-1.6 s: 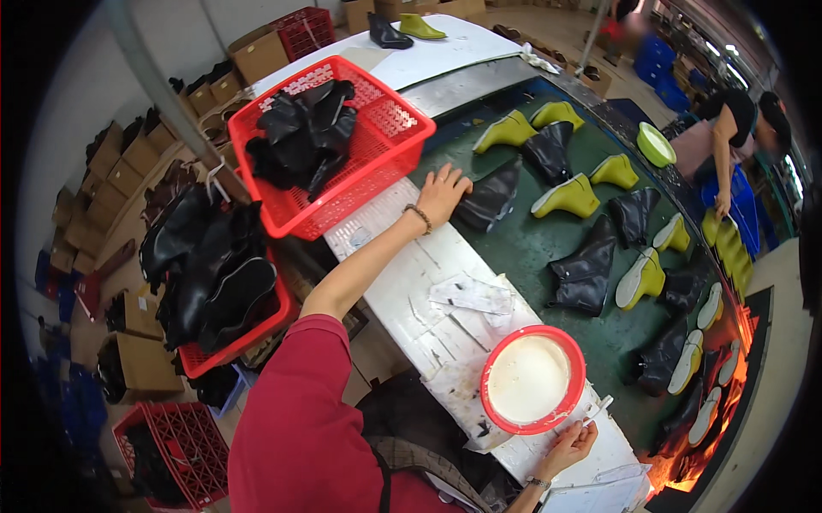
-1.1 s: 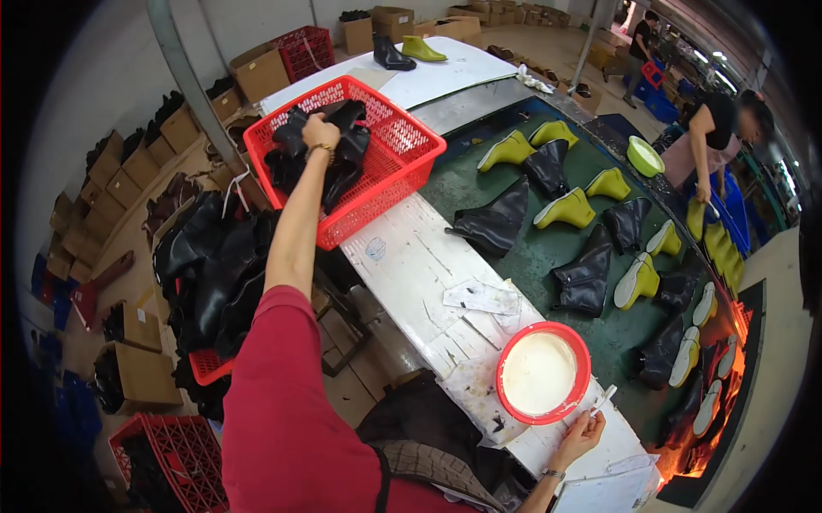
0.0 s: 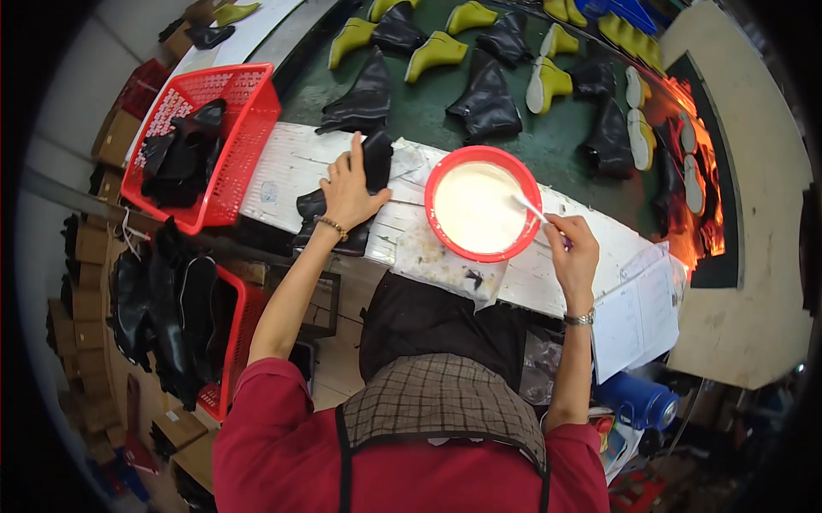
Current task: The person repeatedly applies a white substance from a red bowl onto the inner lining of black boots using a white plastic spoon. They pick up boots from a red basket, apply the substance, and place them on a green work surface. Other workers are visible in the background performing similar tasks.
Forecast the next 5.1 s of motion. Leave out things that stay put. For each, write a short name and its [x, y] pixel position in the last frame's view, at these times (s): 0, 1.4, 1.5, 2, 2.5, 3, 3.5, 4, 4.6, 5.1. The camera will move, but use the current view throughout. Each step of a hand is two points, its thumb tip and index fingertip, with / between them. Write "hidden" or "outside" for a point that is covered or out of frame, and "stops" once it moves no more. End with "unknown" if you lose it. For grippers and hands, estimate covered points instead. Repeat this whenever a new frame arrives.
white plastic glue brush: [534, 213] [496, 208] [489, 218] [473, 153] [417, 205] [525, 200] [526, 157] [523, 180] [539, 144] [484, 218]
black leather boot upper: [347, 195] [388, 245] [390, 235] [392, 220] [401, 104] [388, 140] [450, 210] [441, 179] [461, 206] [420, 119]
left hand: [384, 192]/[355, 133] [426, 219]/[422, 211] [419, 203]/[417, 194] [412, 175]/[412, 162] [396, 170]/[375, 90] [389, 209]/[353, 138] [387, 275]/[421, 197] [410, 259]/[395, 167] [411, 270]/[422, 198] [421, 200]/[374, 129]
right hand: [552, 224]/[551, 218] [510, 216]/[514, 204] [502, 226]/[506, 214] [481, 171]/[487, 158] [422, 207]/[417, 178] [530, 217]/[538, 206] [542, 175]/[545, 164] [536, 200]/[539, 185] [556, 159]/[557, 148] [505, 231]/[510, 212]

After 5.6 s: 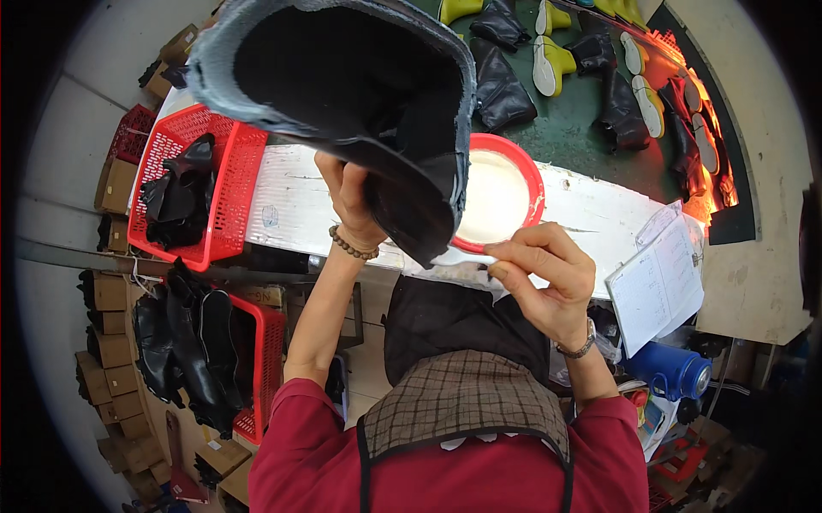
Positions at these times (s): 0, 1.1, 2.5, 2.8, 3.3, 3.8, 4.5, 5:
white plastic glue brush: [469, 258] [511, 185] [568, 177] stops
black leather boot upper: [358, 106] [358, 106] [358, 106] [358, 106] [377, 82] [389, 86] stops
black leather boot upper: [360, 109] [376, 221] [305, 85] [301, 90] [316, 92] stops
black leather ankle boot upper: hidden hidden hidden hidden hidden [188, 180] [213, 136] [305, 178]
left hand: [398, 176]/[362, 147] [298, 284]/[344, 222] [295, 122]/[283, 88] [304, 115]/[294, 88] [377, 121]/[365, 92] [196, 184]/[178, 192] [183, 162]/[174, 156] [281, 163]/[302, 144]
right hand: [494, 264]/[494, 246] [523, 195]/[524, 181] [569, 193]/[565, 192] [571, 196]/[567, 197] [571, 191]/[569, 190] [567, 190]/[563, 189] [567, 191]/[564, 189] [577, 199]/[575, 190]

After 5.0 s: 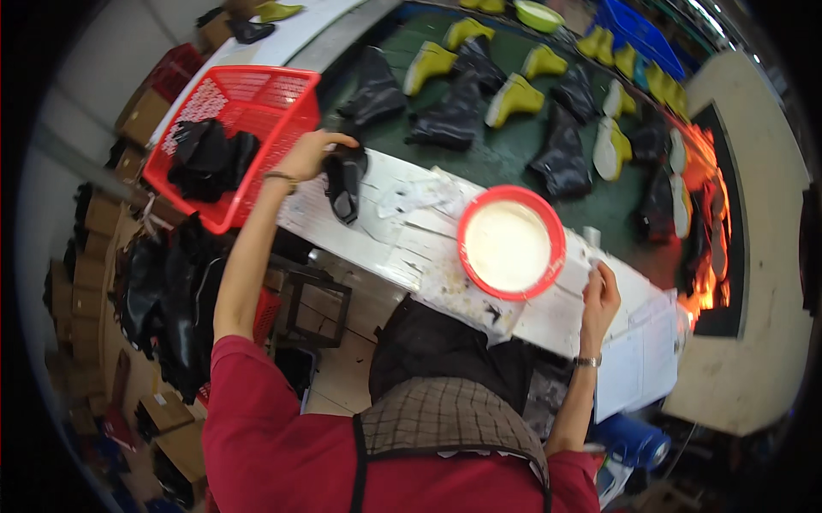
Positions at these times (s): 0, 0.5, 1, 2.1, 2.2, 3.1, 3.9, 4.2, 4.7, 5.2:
white plastic glue brush: [593, 250] [536, 281] [554, 272] [493, 251] [499, 241] [531, 254] [500, 276] [551, 239] [552, 228] [531, 251]
black leather ankle boot upper: [344, 180] [330, 194] [349, 211] [411, 222] [405, 215] [439, 201] [477, 163] [492, 206] [439, 246] [425, 264]
left hand: [325, 157]/[351, 145] [326, 185]/[338, 153] [353, 195]/[349, 179] [414, 198]/[408, 188] [408, 190]/[401, 182] [371, 259]/[403, 195] [428, 222]/[430, 167] [422, 253]/[435, 194] [381, 268]/[387, 222] [362, 260]/[380, 231]
right hand: [593, 272]/[593, 263] [546, 285]/[549, 281] [565, 288]/[567, 282] [512, 259]/[514, 248] [514, 253]/[516, 240] [542, 268]/[547, 258] [517, 290]/[523, 277] [565, 254]/[568, 246] [564, 243]/[567, 238] [550, 259]/[555, 245]

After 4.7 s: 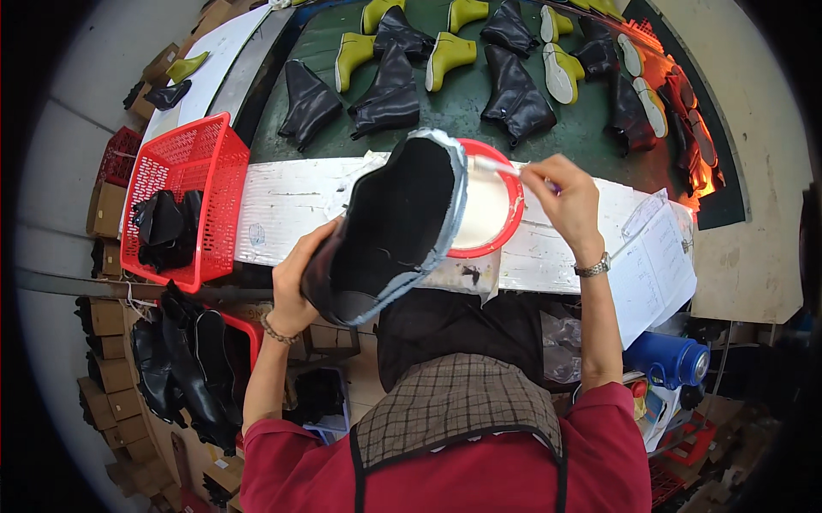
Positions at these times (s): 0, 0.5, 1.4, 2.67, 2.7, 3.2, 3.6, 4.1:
white plastic glue brush: [507, 169] [483, 201] [463, 215] [551, 182] [549, 180] [558, 176] [553, 172] [551, 169]
black leather boot upper: [308, 105] [308, 105] [308, 105] [308, 105] [308, 105] [314, 111] [319, 123] [319, 123]
black leather ankle boot upper: [389, 228] [389, 249] [442, 265] [292, 28] [291, 31] [317, 43] stops
black leather boot upper: hidden hidden hidden hidden hidden [163, 233] [160, 236] [164, 204]
left hand: [342, 269]/[330, 223] [329, 266]/[336, 232] [377, 280]/[409, 237] [299, 37]/[298, 39] [292, 37]/[292, 39] [319, 149]/[333, 123] [151, 234]/[146, 232] [106, 206]/[119, 182]
right hand: [526, 180]/[527, 174] [507, 203]/[507, 186] [494, 208]/[490, 194] [553, 201]/[547, 201] [551, 197]/[545, 198] [557, 194]/[554, 192] [552, 190]/[549, 188] [550, 192]/[548, 185]

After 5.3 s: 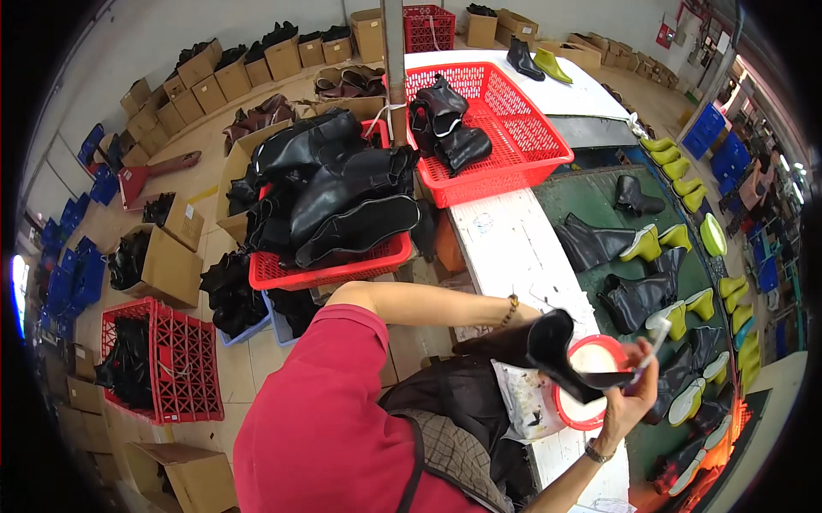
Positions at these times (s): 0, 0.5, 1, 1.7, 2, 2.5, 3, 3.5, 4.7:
white plastic glue brush: [651, 349] [659, 346] [644, 376] [603, 424] [602, 414] [613, 389] [614, 378] [616, 399] [609, 395]
black leather boot upper: [546, 350] [567, 394] [558, 353] [564, 334] [532, 322] [524, 348] [513, 354] [548, 336] [593, 321]
left hand: [564, 349]/[566, 364] [548, 399]/[567, 389] [567, 342]/[568, 345] [568, 320]/[580, 314] [520, 329]/[532, 322] [519, 334]/[539, 317] [522, 337]/[540, 328] [529, 319]/[552, 310] [576, 323]/[594, 287]
right hand: [601, 374]/[639, 344] [616, 363]/[628, 360] [638, 396]/[643, 392] [605, 431]/[611, 427] [602, 428]/[605, 429] [617, 404]/[627, 398] [620, 394]/[623, 389] [614, 417]/[619, 413] [607, 414]/[613, 410]

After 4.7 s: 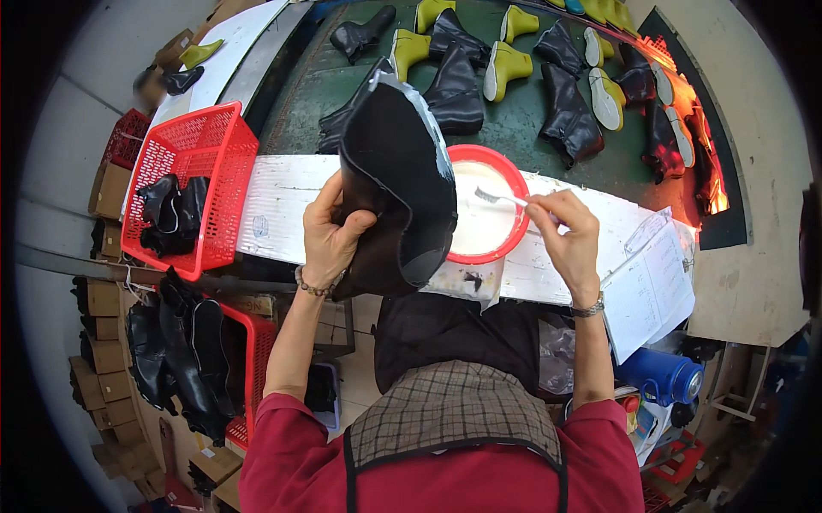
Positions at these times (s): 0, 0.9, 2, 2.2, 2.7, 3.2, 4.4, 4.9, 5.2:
white plastic glue brush: [507, 199] [482, 223] [456, 188] [479, 214] [438, 178] [365, 175] [396, 291] [546, 172] [536, 181]
black leather boot upper: [396, 186] [371, 150] [372, 235] [361, 223] [405, 266] [420, 272] [211, 221] [287, 185] [289, 187]
left hand: [375, 219]/[359, 165] [352, 190]/[318, 170] [329, 216]/[328, 179] [329, 222]/[332, 184] [361, 251]/[375, 208] [382, 264]/[400, 212] [204, 179]/[156, 157] [270, 184]/[295, 166] [235, 213]/[283, 197]
right hand: [528, 213]/[529, 203] [507, 235]/[511, 216] [489, 197]/[486, 184] [501, 217]/[500, 206] [468, 176]/[462, 165] [393, 158]/[387, 148] [440, 288]/[436, 266] [545, 187]/[534, 192] [536, 198]/[527, 202]

